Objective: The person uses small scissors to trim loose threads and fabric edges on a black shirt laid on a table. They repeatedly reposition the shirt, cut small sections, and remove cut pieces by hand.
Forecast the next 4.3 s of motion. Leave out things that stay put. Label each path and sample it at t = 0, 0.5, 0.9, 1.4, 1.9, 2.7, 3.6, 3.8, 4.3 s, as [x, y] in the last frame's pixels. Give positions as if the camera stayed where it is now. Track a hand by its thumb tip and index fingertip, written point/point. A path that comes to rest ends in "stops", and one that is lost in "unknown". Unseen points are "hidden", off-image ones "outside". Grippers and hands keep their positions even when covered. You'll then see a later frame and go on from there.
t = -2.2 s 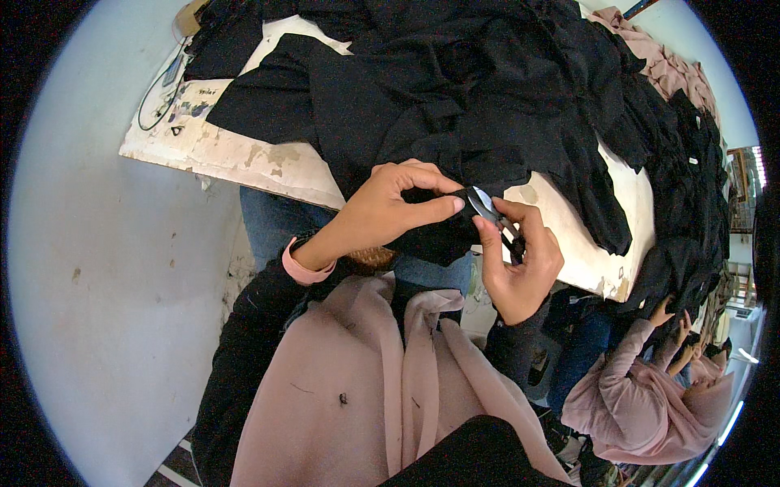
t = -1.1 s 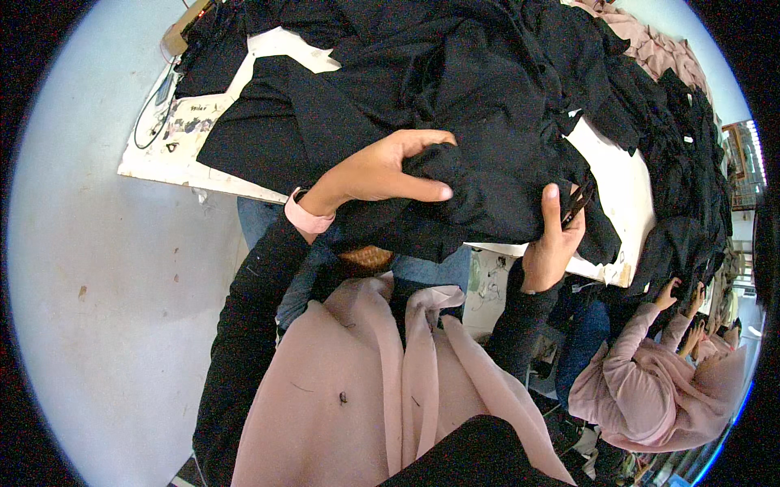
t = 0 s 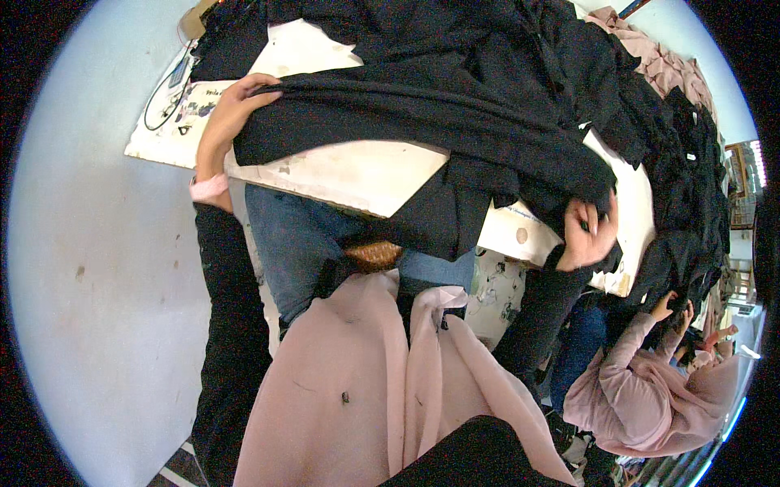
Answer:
black button-up shirt: [451, 103] [585, 11] [437, 75] [455, 140] [461, 139] [447, 138] [433, 124] stops
small black thread scissors: [591, 223] hidden [708, 154] [620, 174] [522, 199] [503, 198] [475, 164] [477, 163] [471, 186]

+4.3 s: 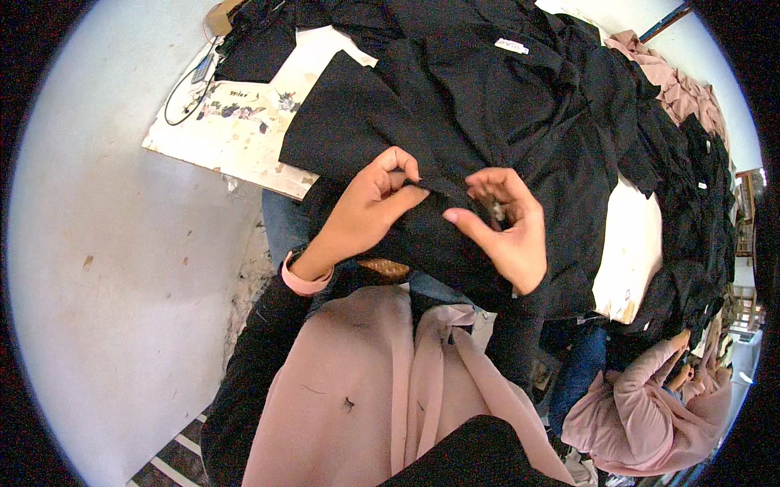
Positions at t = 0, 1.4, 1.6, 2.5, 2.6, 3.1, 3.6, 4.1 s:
black button-up shirt: [463, 146] [483, 158] [484, 153] [473, 156] [478, 162] [476, 163] [477, 158] [482, 152]
small black thread scissors: [497, 214] [514, 230] [492, 219] [508, 233] [538, 222] [579, 240] [637, 230] [431, 240]
left hand: [427, 196]/[416, 180] [406, 237]/[435, 151] [408, 233]/[443, 147] [440, 247]/[482, 182] [430, 217]/[455, 172] [373, 163]/[391, 148] [226, 118]/[180, 114] [437, 160]/[454, 125]
right hand: [452, 210]/[471, 187] [492, 225]/[520, 208] [487, 226]/[501, 197] [482, 216]/[507, 180] [507, 206]/[520, 187] [541, 227]/[558, 216] [628, 208]/[628, 208] [453, 237]/[425, 209]

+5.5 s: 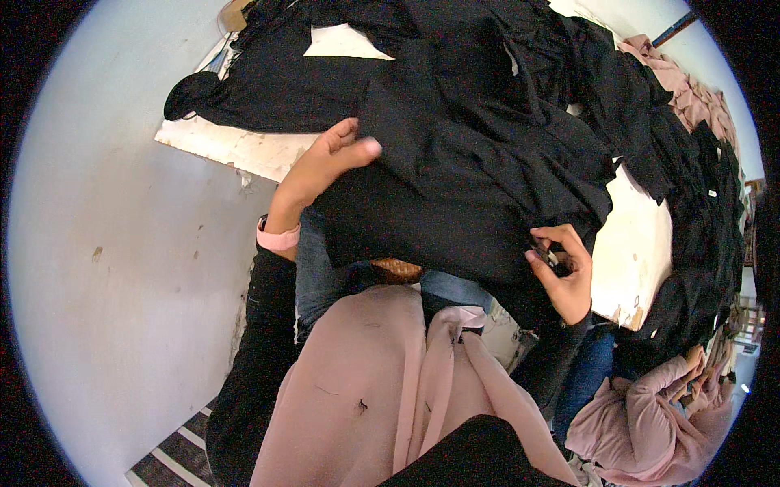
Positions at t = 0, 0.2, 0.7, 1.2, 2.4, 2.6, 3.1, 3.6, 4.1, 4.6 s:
black button-up shirt: [451, 158] [443, 156] [442, 151] [422, 152] [452, 153] [454, 154] [453, 161] [451, 160] [459, 158] [457, 154]
small black thread scissors: [547, 254] [535, 234] [474, 246] [480, 225] [491, 246] [493, 247] [496, 253] [497, 253] [536, 253] [557, 225]
left hand: [367, 134]/[373, 131] [385, 160]/[381, 150] [373, 130]/[366, 125] [347, 146]/[337, 135] [462, 221]/[453, 213] [458, 229]/[460, 219] [462, 234]/[467, 228] [468, 240]/[472, 226] [490, 282]/[506, 207] [461, 215]/[482, 202]
right hand: [536, 252]/[534, 233] [517, 234]/[515, 217] [451, 257]/[460, 224] [449, 217]/[468, 205] [473, 238]/[486, 236] [476, 241]/[489, 240] [479, 245]/[496, 240] [479, 249]/[499, 244] [489, 247]/[510, 241] [524, 229]/[536, 217]

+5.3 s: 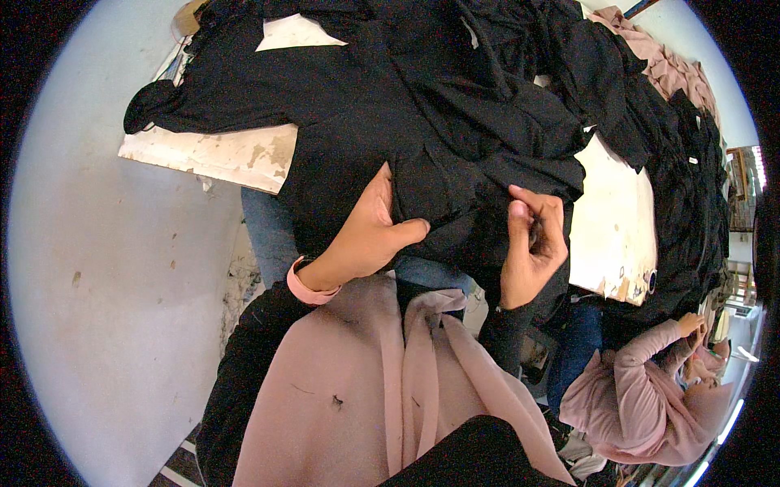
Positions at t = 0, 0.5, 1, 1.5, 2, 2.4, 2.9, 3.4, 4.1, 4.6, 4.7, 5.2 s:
small black thread scissors: [534, 228] [519, 277] [525, 256] [505, 231] [496, 227] [518, 240] [514, 251] [538, 248] [538, 278] [489, 242] [497, 246] [501, 255]
left hand: [426, 224]/[423, 151] [421, 221]/[424, 154] [416, 223]/[419, 152] [419, 227]/[426, 159] [424, 234]/[424, 154] [446, 236]/[441, 173] [445, 211]/[453, 227] [449, 218]/[454, 229] [445, 200]/[437, 225] [450, 200]/[448, 224] [452, 200]/[449, 224] [451, 199]/[434, 226]
right hand: [504, 206]/[510, 189] [476, 250]/[483, 236] [486, 227]/[495, 211] [485, 222]/[502, 205] [479, 222]/[493, 212] [487, 227]/[513, 209] [498, 238]/[496, 207] [524, 225]/[519, 212] [490, 266]/[501, 250] [473, 245]/[489, 228] [478, 243]/[494, 226] [473, 263]/[491, 239]

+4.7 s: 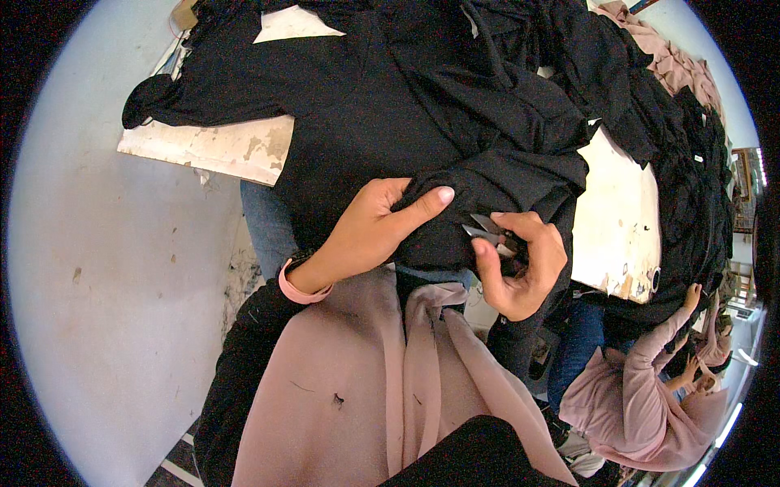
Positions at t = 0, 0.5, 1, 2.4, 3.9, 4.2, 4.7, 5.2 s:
black button-up shirt: [414, 128] [412, 132] [415, 130] [416, 128] [492, 36] [408, 160] [410, 151] [407, 161]
small black thread scissors: [496, 239] [499, 249] [511, 239] [500, 227] [720, 259] [631, 302] [488, 204] [477, 215]
left hand: [449, 191]/[447, 216] [448, 190]/[432, 218] [450, 199]/[440, 220] [444, 214]/[439, 203] [158, 8]/outside [203, 196]/[206, 170] [423, 186]/[437, 172] [392, 265]/[381, 248]
right hand: [476, 236]/[493, 219] [471, 257]/[490, 232] [479, 230]/[499, 209] [473, 221]/[487, 211] [701, 239]/[709, 229] [619, 294]/[625, 280] [476, 213]/[489, 188] [460, 219]/[471, 207]

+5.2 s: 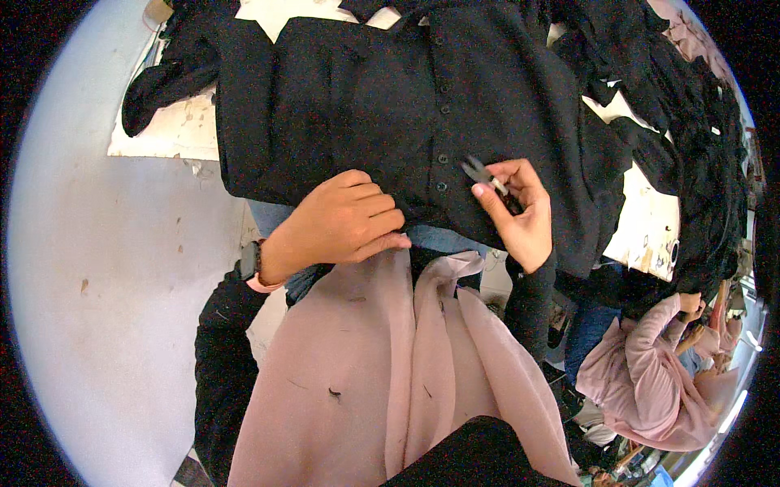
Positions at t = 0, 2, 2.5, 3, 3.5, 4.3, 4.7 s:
small black thread scissors: [495, 184] [470, 104] [490, 81] [491, 79] [500, 77] [550, 100] [501, 94]
left hand: [404, 243]/[392, 224] [398, 150]/[403, 118] [446, 20]/[442, 27] [449, 24]/[452, 35] [458, 56]/[462, 55] [376, 46]/[371, 33] [385, 41]/[378, 26]
right hand: [476, 189]/[487, 176] [462, 105]/[474, 98] [478, 79]/[484, 77] [477, 80]/[490, 72] [485, 76]/[496, 68] [528, 84]/[538, 82] [469, 85]/[489, 50]

